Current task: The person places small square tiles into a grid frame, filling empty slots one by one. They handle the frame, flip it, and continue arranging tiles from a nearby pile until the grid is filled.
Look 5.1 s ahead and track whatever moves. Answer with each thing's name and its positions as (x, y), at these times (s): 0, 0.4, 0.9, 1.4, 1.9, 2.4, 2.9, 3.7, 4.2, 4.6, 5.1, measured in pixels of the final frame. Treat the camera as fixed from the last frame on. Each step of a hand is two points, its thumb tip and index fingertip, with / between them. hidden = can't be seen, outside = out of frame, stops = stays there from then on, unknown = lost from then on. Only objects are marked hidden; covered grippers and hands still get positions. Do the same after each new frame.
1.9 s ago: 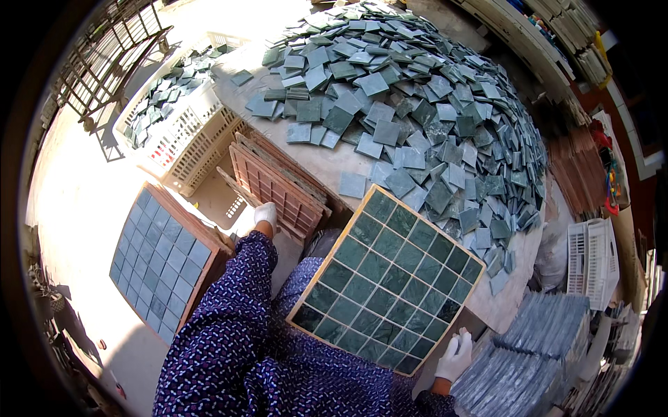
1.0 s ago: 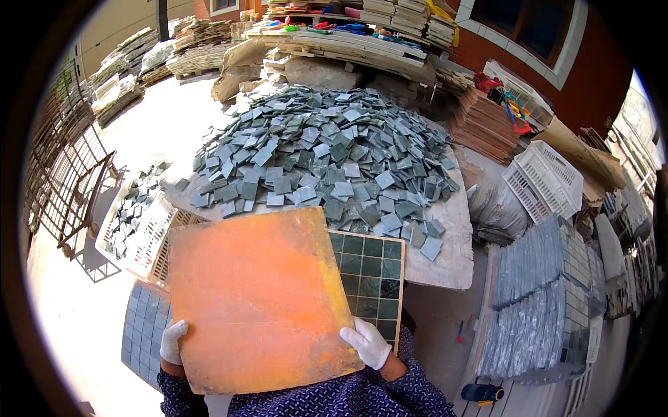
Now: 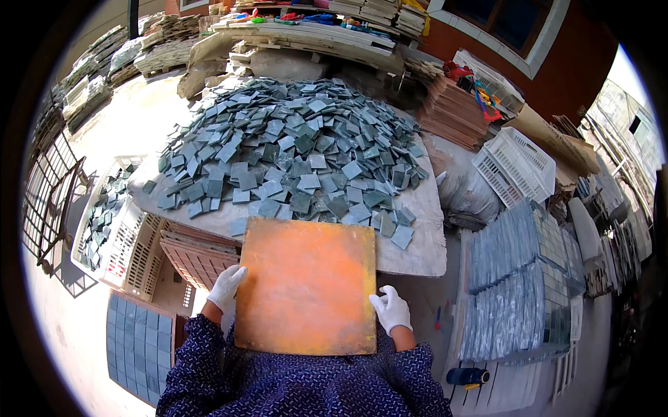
yellow plastic grid frame: hidden hidden (304, 299) (307, 303) (314, 286) (312, 285) (312, 286) (333, 209) (335, 164) (328, 169) (328, 169)
worn orange square board: (307, 286) (311, 286) (311, 291) (322, 373) hidden hidden hidden (314, 290) stops
left hand: (245, 270)/(248, 276) (254, 270)/(255, 269) (264, 269)/(268, 266) (238, 291)/(247, 271) (249, 284)/(259, 270) (271, 232)/(272, 221) (260, 287)/(261, 263) (243, 199)/(225, 167) (283, 178)/(275, 171) (321, 267)/(308, 228) (324, 278)/(315, 244)
right hand: (370, 296)/(383, 291) (361, 291)/(378, 286) (371, 289)/(374, 283) (408, 281)/(408, 270) (379, 296)/(381, 288) (367, 241)/(371, 237) (361, 306)/(379, 281) (417, 229)/(431, 208) (378, 197)/(398, 191) (373, 241)/(389, 217) (348, 260)/(359, 236)

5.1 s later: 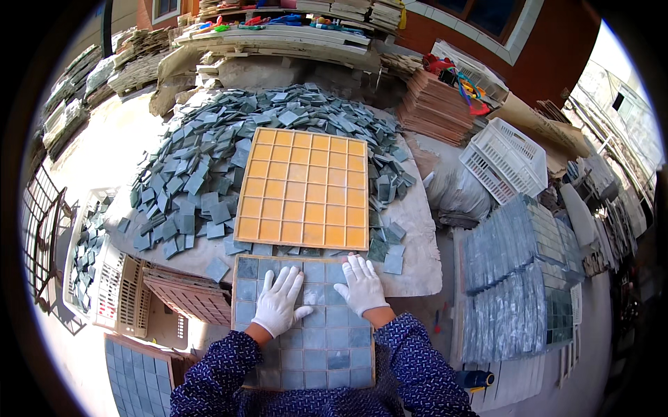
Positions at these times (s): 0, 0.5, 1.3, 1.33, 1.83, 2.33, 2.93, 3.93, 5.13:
left hand: (313, 311)/(300, 275) (316, 321)/(306, 286) (335, 329)/(322, 288) (335, 332)/(321, 290) (335, 365)/(322, 326) (362, 355)/(358, 318) (337, 385)/(347, 355) (271, 373)/(246, 338) (273, 360)/(253, 327)
right hand: (337, 286)/(346, 260) (352, 276)/(363, 261) (364, 334)/(368, 323) (364, 334)/(367, 324) (374, 334)/(362, 330) (383, 333)/(368, 329) (375, 344)/(365, 342) (383, 346)/(376, 338) (373, 354)/(368, 350)

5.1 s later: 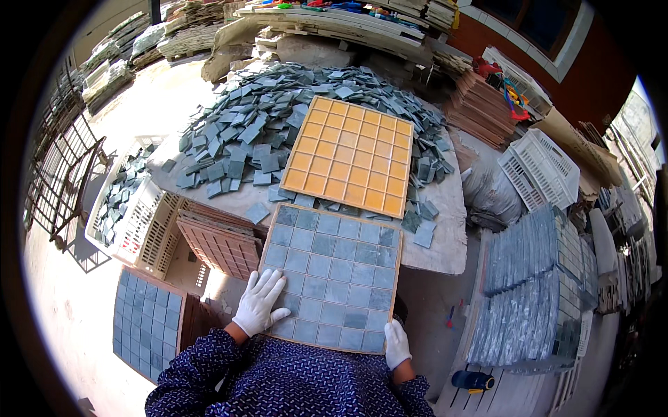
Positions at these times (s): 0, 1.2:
worn orange square board: (329, 277) (276, 272)
set of square green-grey tiles: (329, 277) (276, 272)
left hand: (289, 311)/(277, 275) (233, 320)/(241, 303)
right hand: (387, 324)/(382, 321) (370, 292)/(370, 283)

